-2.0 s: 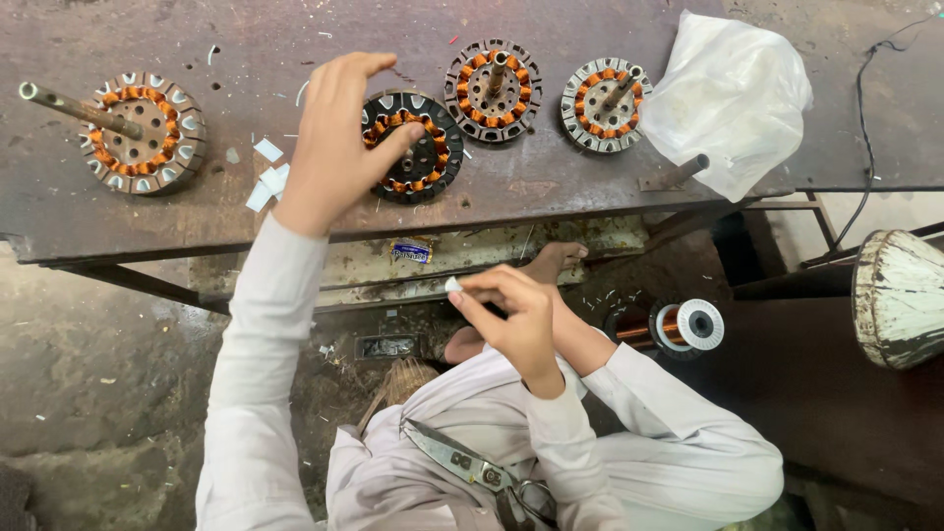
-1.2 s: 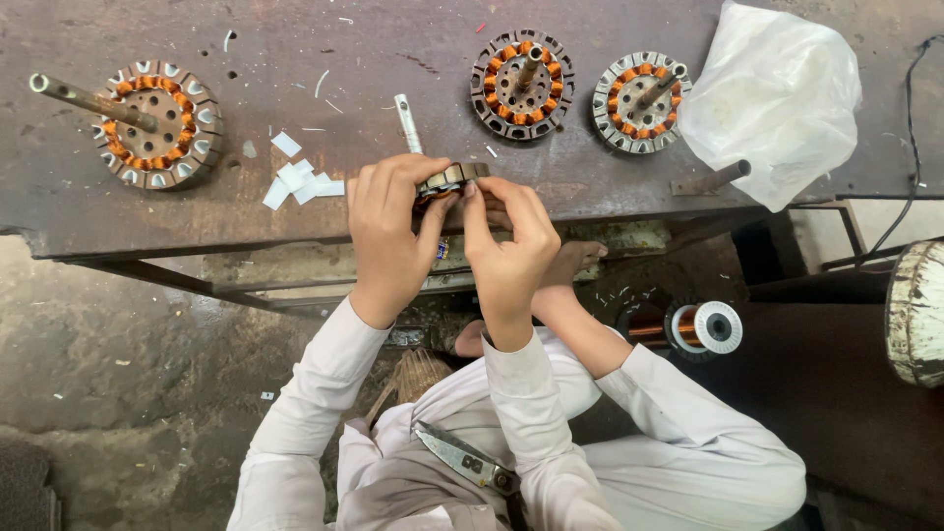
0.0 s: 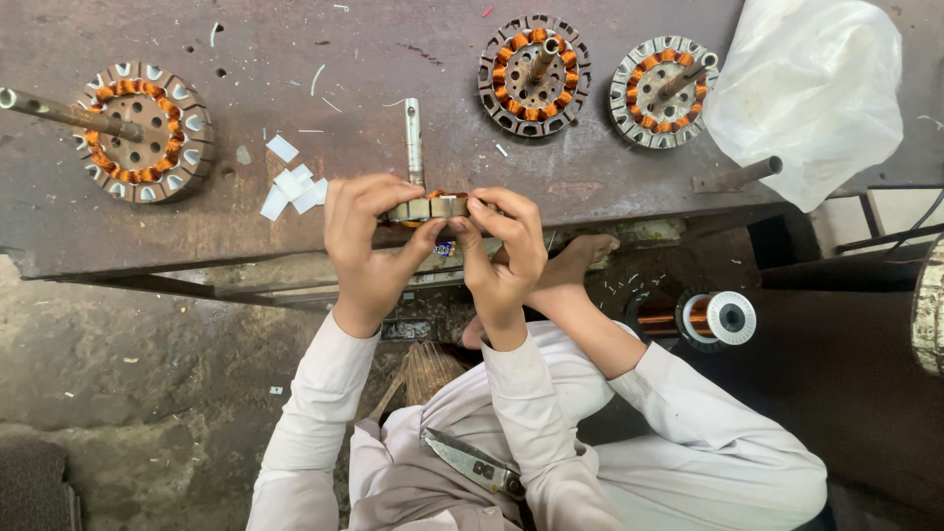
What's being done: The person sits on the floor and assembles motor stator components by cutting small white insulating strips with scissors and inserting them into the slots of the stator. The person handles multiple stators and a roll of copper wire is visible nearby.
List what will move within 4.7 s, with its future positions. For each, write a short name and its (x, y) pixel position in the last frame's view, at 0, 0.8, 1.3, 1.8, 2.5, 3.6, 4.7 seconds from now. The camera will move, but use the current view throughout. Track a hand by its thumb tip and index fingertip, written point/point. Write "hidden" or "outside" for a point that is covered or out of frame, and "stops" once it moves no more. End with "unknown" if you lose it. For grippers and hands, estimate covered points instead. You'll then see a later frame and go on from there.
black stator with copper windings: (425, 208) (428, 210) (436, 172) (447, 159) (446, 160) (439, 154) (446, 146)
large metal scissors: (497, 475) (497, 475) (497, 475) (497, 475) (497, 475) (499, 470) (448, 387)
left hand: (443, 217)/(412, 190) (443, 228)/(411, 201) (441, 177)/(414, 122) (424, 154)/(395, 128) (422, 150)/(387, 131) (391, 130)/(389, 110) (265, 203)/(258, 181)
right hand: (456, 216)/(472, 204) (456, 217)/(472, 207) (477, 170)/(467, 162) (474, 102)/(476, 95) (473, 149)/(478, 133) (541, 481)/(530, 442) (469, 436)/(492, 407)

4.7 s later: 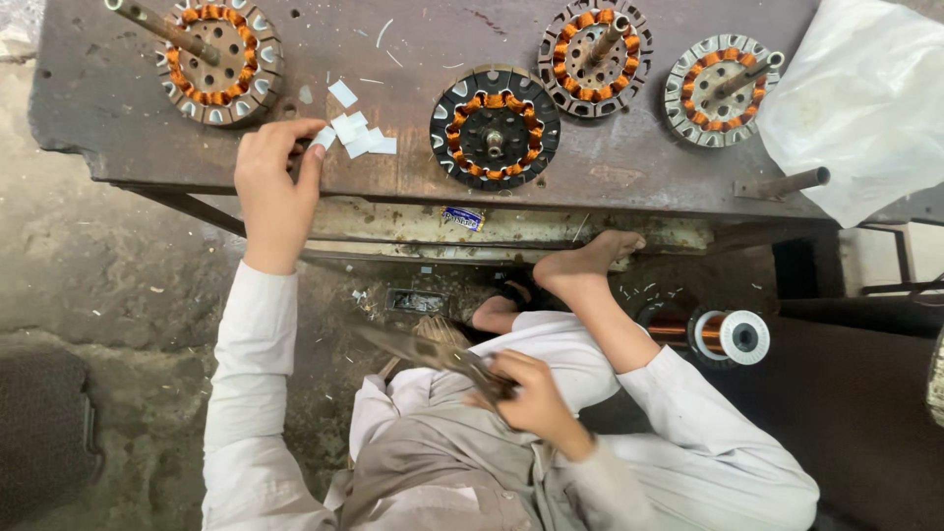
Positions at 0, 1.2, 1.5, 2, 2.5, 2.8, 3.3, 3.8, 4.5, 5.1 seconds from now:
large metal scissors: (454, 358) (381, 255) (385, 253) (387, 253) (384, 254) (383, 262) (395, 264) (414, 265) (338, 340) (321, 371)
small white insulating strip: (323, 139) (353, 213) (363, 221) (360, 224) (359, 224) (358, 238) (371, 237) (336, 253) (265, 303) (274, 373)
left hand: (318, 149)/(315, 127) (360, 221)/(354, 201) (364, 224)/(358, 209) (366, 225)/(362, 211) (367, 225)/(359, 214) (368, 235)/(361, 223) (377, 241)/(369, 227) (353, 267)/(342, 251) (269, 324)/(252, 311) (267, 404)/(246, 390)
right hand: (468, 406)/(494, 383) (371, 309)/(388, 295) (370, 303)/(396, 292) (371, 302)/(398, 293) (385, 306)/(402, 300) (369, 309)/(391, 285) (392, 307)/(409, 302) (403, 320)/(421, 317) (353, 393)/(346, 374) (335, 438)/(343, 414)

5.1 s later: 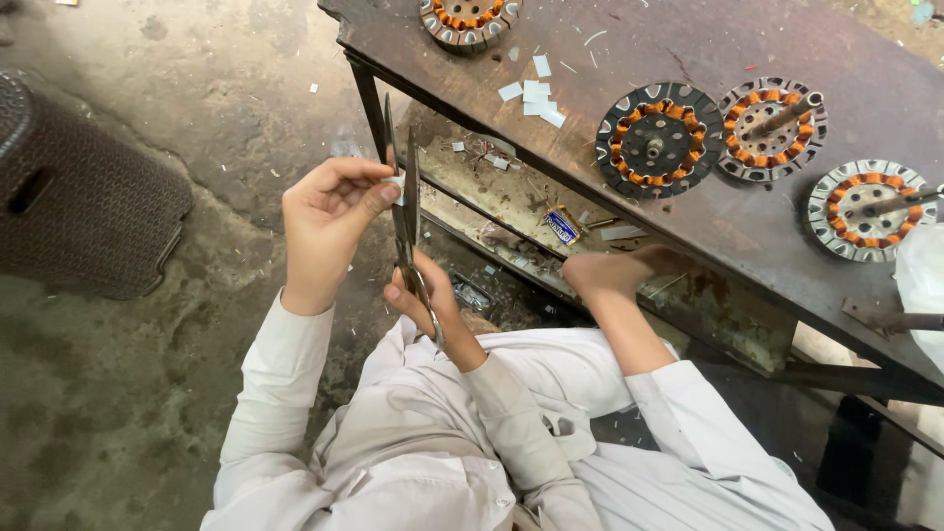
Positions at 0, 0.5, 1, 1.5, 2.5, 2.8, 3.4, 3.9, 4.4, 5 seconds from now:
large metal scissors: (406, 236) (415, 236) (400, 261) (394, 262) (440, 226) (426, 241) (377, 264) (407, 246) (402, 256) (402, 257)
small white insulating strip: (395, 189) (413, 196) (389, 207) (375, 222) (406, 203) (389, 200) (342, 171) (394, 197) (391, 201) (390, 211)
left hand: (391, 190)/(386, 169) (407, 197)/(400, 177) (383, 207)/(374, 189) (368, 226)/(356, 207) (408, 208)/(396, 190) (392, 209)/(381, 188) (334, 174)/(323, 153) (386, 200)/(379, 182) (385, 200)/(378, 181) (381, 211)/(374, 191)
right hand: (385, 288)/(396, 282) (391, 296)/(407, 294) (378, 307)/(384, 288) (375, 315)/(397, 309) (411, 284)/(425, 288) (400, 297)/(408, 283) (367, 325)/(375, 305) (388, 306)/(405, 302) (377, 312)/(387, 299) (385, 315)/(403, 318)

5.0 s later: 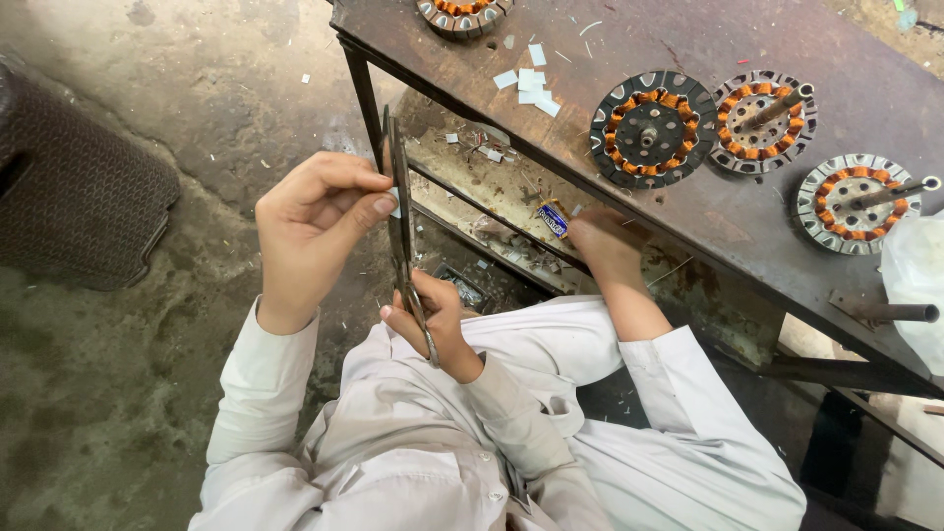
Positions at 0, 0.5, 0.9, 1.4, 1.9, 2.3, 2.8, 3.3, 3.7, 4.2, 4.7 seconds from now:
black stator with copper windings: (652, 130) (652, 130) (652, 130) (652, 130) (652, 130) (652, 130) (652, 130) (652, 130) (612, 113) (612, 141) (613, 149)
large metal scissors: (401, 251) (482, 380) (463, 398) stops
small white insulating strip: (394, 202) (297, 152) (528, 263) (528, 253) (533, 239) (534, 221) (544, 225) (540, 209) (634, 100) (611, 139) (629, 148)
left hand: (385, 203)/(378, 182) (312, 170)/(295, 147) (511, 264)/(520, 253) (514, 258)/(520, 248) (521, 241)/(521, 240) (521, 225)/(524, 221) (530, 231)/(526, 230) (530, 211)/(527, 202) (616, 85)/(624, 65) (598, 141)/(616, 108) (599, 155)/(618, 122)
right hand: (385, 310)/(403, 313) (509, 422)/(528, 412) (547, 379)/(555, 352) (536, 267)/(539, 246) (539, 246)/(544, 233) (539, 228)/(543, 219) (548, 224)/(553, 215) (542, 210)/(558, 188) (625, 109)/(634, 106) (620, 141)/(631, 136) (618, 149)/(646, 151)

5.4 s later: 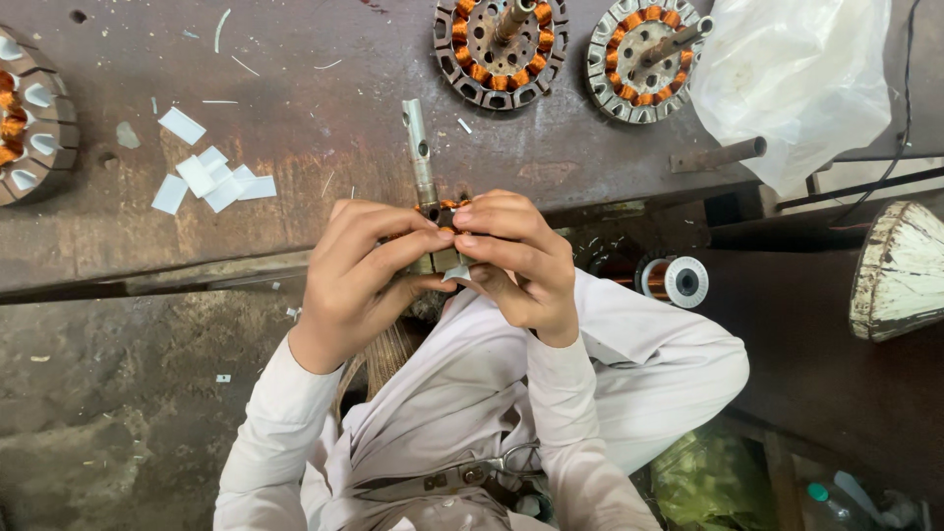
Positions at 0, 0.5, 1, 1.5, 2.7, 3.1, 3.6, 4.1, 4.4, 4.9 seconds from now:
black stator with copper windings: (443, 248) (438, 247) (440, 249) (433, 206) (402, 136) (425, 127) stops
large metal scissors: (457, 476) (457, 476) (457, 476) (457, 476) (468, 478) (478, 467) (409, 330) (302, 291) stops
small white insulating strip: (457, 273) (455, 240) (461, 246) (440, 184) hidden hidden hidden hidden hidden hidden
small white insulating strip: (170, 193) (170, 193) (170, 193) (170, 193) (170, 193) (183, 202) (199, 212) (242, 277) (251, 270) (247, 263)
left hand: (456, 285)/(443, 233) (462, 272)/(441, 226) (460, 271)/(443, 232) (440, 212)/(421, 178) (368, 135)/(288, 67) (240, 188)/(203, 155) (211, 268)/(191, 248) (250, 301)/(234, 278) (260, 288)/(245, 268) (258, 279)/(243, 258)
right hand: (463, 275)/(466, 240) (463, 265)/(469, 240) (466, 267)/(484, 233) (451, 203)/(468, 171) (515, 504)/(511, 477) (547, 488)/(524, 463) (438, 386)/(459, 325) (317, 353)/(326, 329) (311, 350)/(330, 324) (316, 342)/(336, 329)

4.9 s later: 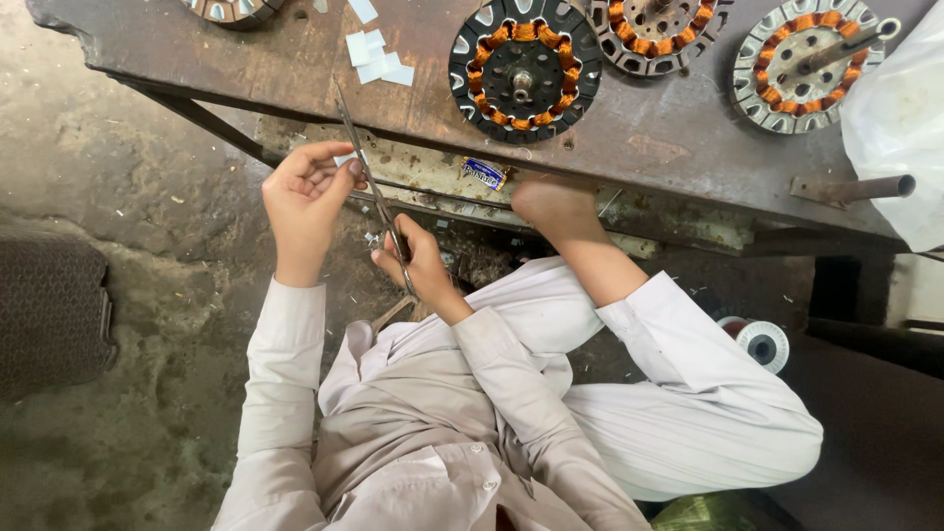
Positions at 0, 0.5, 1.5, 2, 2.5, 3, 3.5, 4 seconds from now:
large metal scissors: (379, 204) (379, 203) (373, 240) (363, 282) (370, 302) (340, 337) (355, 328) (356, 324)
small white insulating strip: (347, 158) (353, 168) (341, 202) (301, 218) (282, 232) (261, 253) (310, 273) (269, 281)
left hand: (350, 166)/(345, 145) (355, 176)/(353, 153) (343, 226)/(332, 202) (291, 267)/(289, 239) (278, 278)/(263, 257) (252, 303)/(208, 277) (293, 322)/(270, 302) (272, 344)/(220, 305)
right hand: (374, 254)/(394, 250) (362, 255)/(383, 237) (371, 274)/(384, 272) (368, 321)/(378, 313) (368, 344)/(378, 330) (355, 386)/(356, 364) (360, 381)/(385, 370) (351, 368)/(362, 354)

